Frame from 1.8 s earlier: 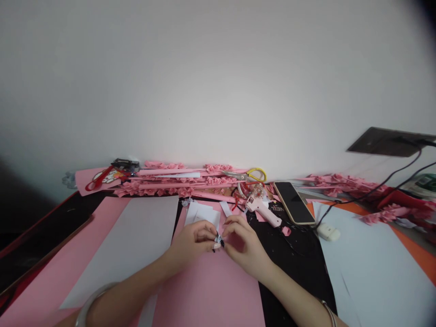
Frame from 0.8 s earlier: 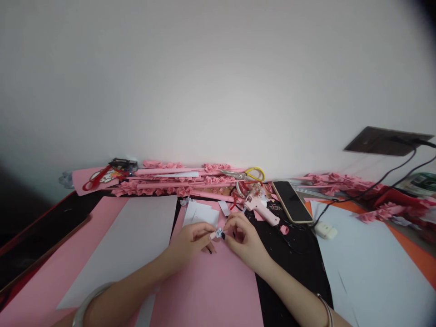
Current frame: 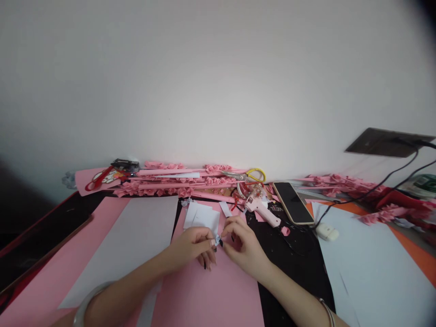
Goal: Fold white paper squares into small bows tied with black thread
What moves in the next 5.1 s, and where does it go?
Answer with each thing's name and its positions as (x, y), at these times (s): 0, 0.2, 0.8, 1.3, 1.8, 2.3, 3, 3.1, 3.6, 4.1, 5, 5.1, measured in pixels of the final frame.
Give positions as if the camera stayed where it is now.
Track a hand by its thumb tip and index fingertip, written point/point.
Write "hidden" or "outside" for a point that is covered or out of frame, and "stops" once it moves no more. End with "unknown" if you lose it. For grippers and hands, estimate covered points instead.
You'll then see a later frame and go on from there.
left hand: (219, 242)/(213, 249) (219, 242)/(214, 248) (217, 242)/(214, 249) (216, 243)/(214, 249) (218, 245)/(214, 253) (216, 241)/(215, 250) (216, 245)/(215, 252) (216, 246)/(215, 253) (216, 245)/(215, 252) (216, 245)/(216, 251) (218, 240)/(220, 244) (218, 241)/(223, 240)

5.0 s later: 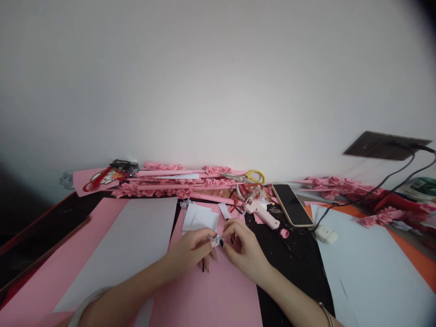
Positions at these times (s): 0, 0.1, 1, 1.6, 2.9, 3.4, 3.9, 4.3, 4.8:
left hand: (217, 242)/(219, 246) (217, 243)/(222, 242) (218, 243)/(221, 239) (217, 243)/(220, 239) (217, 243)/(224, 234) (217, 243)/(226, 236) stops

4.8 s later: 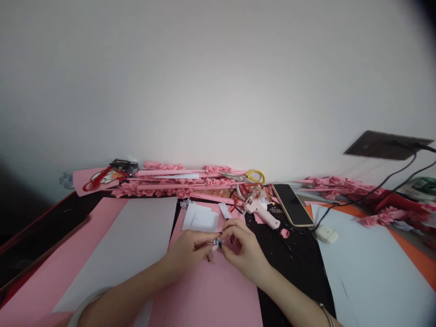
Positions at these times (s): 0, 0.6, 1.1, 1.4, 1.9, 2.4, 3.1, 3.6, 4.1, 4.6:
small folded white paper flower: (217, 242) (217, 239) (217, 241) (217, 240) (217, 240) (223, 232) (222, 232) (222, 232) (221, 235) (218, 239)
left hand: (214, 247)/(227, 238) (215, 244)/(225, 233) (216, 246)/(223, 238) (216, 245)/(223, 239) (217, 246)/(223, 241) (213, 235)/(221, 229) (214, 238)/(222, 232) (215, 239)/(223, 232) (216, 239)/(224, 231) (217, 247)/(224, 234)
right hand: (227, 246)/(220, 242) (227, 244)/(221, 239) (226, 244)/(220, 240) (227, 244)/(221, 240) (227, 244)/(221, 242) (230, 235)/(228, 234) (230, 234)/(232, 241) (230, 233)/(234, 241) (227, 235)/(231, 241) (227, 241)/(224, 242)

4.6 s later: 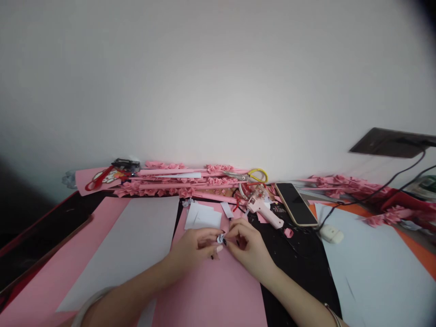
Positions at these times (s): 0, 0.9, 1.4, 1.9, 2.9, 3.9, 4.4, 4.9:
small folded white paper flower: (221, 239) (218, 244) (216, 235) (218, 238) (220, 243) (221, 246) stops
left hand: (220, 247)/(227, 233) (220, 251)/(222, 247) (220, 240)/(220, 234) (221, 242)/(221, 237) (221, 249)/(217, 244) (219, 253)/(218, 248) (220, 254)/(217, 251) (219, 253)/(217, 253)
right hand: (230, 241)/(227, 242) (227, 244)/(218, 245) (236, 234)/(228, 234) (231, 240)/(226, 241) (224, 242)/(225, 244) (223, 239)/(233, 246) stops

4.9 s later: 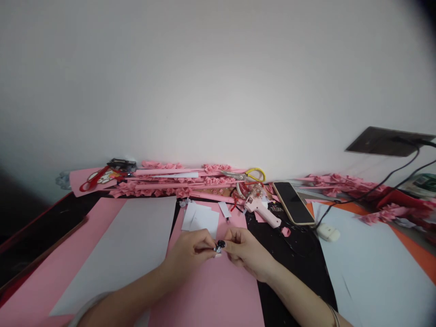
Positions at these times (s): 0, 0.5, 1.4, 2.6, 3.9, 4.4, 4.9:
small folded white paper flower: (219, 248) (219, 246) (218, 246) (218, 245) (216, 238) (217, 244) (216, 246)
left hand: (216, 253)/(214, 253) (219, 253)/(211, 247) (217, 252)/(211, 248) (220, 255)/(211, 246) (219, 246)/(212, 237) (221, 253)/(217, 243) (218, 253)/(216, 245)

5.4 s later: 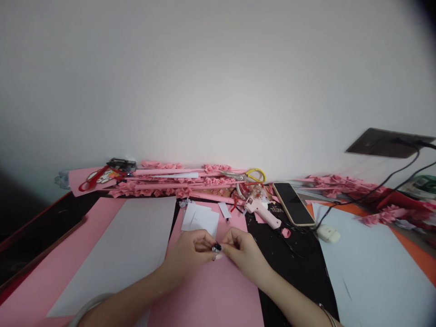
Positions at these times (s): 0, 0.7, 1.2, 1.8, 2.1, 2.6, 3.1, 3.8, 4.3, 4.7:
small folded white paper flower: (215, 249) (217, 252) (219, 254) (217, 251) (218, 255) (220, 258) (219, 247) (217, 250) (215, 246) (216, 242)
left hand: (218, 256)/(216, 250) (218, 258)/(216, 253) (219, 263)/(217, 257) (220, 258)/(217, 252) (219, 263)/(218, 257) (221, 267)/(219, 258) (221, 255)/(218, 245) (223, 262)/(218, 251) (221, 255)/(216, 246) (220, 251)/(217, 242)
right hand: (220, 245)/(227, 250) (216, 247)/(227, 249) (218, 249)/(228, 255) (216, 250)/(227, 248) (218, 252)/(228, 252) (220, 256)/(229, 256) (224, 240)/(232, 246) (218, 241)/(229, 248) stops

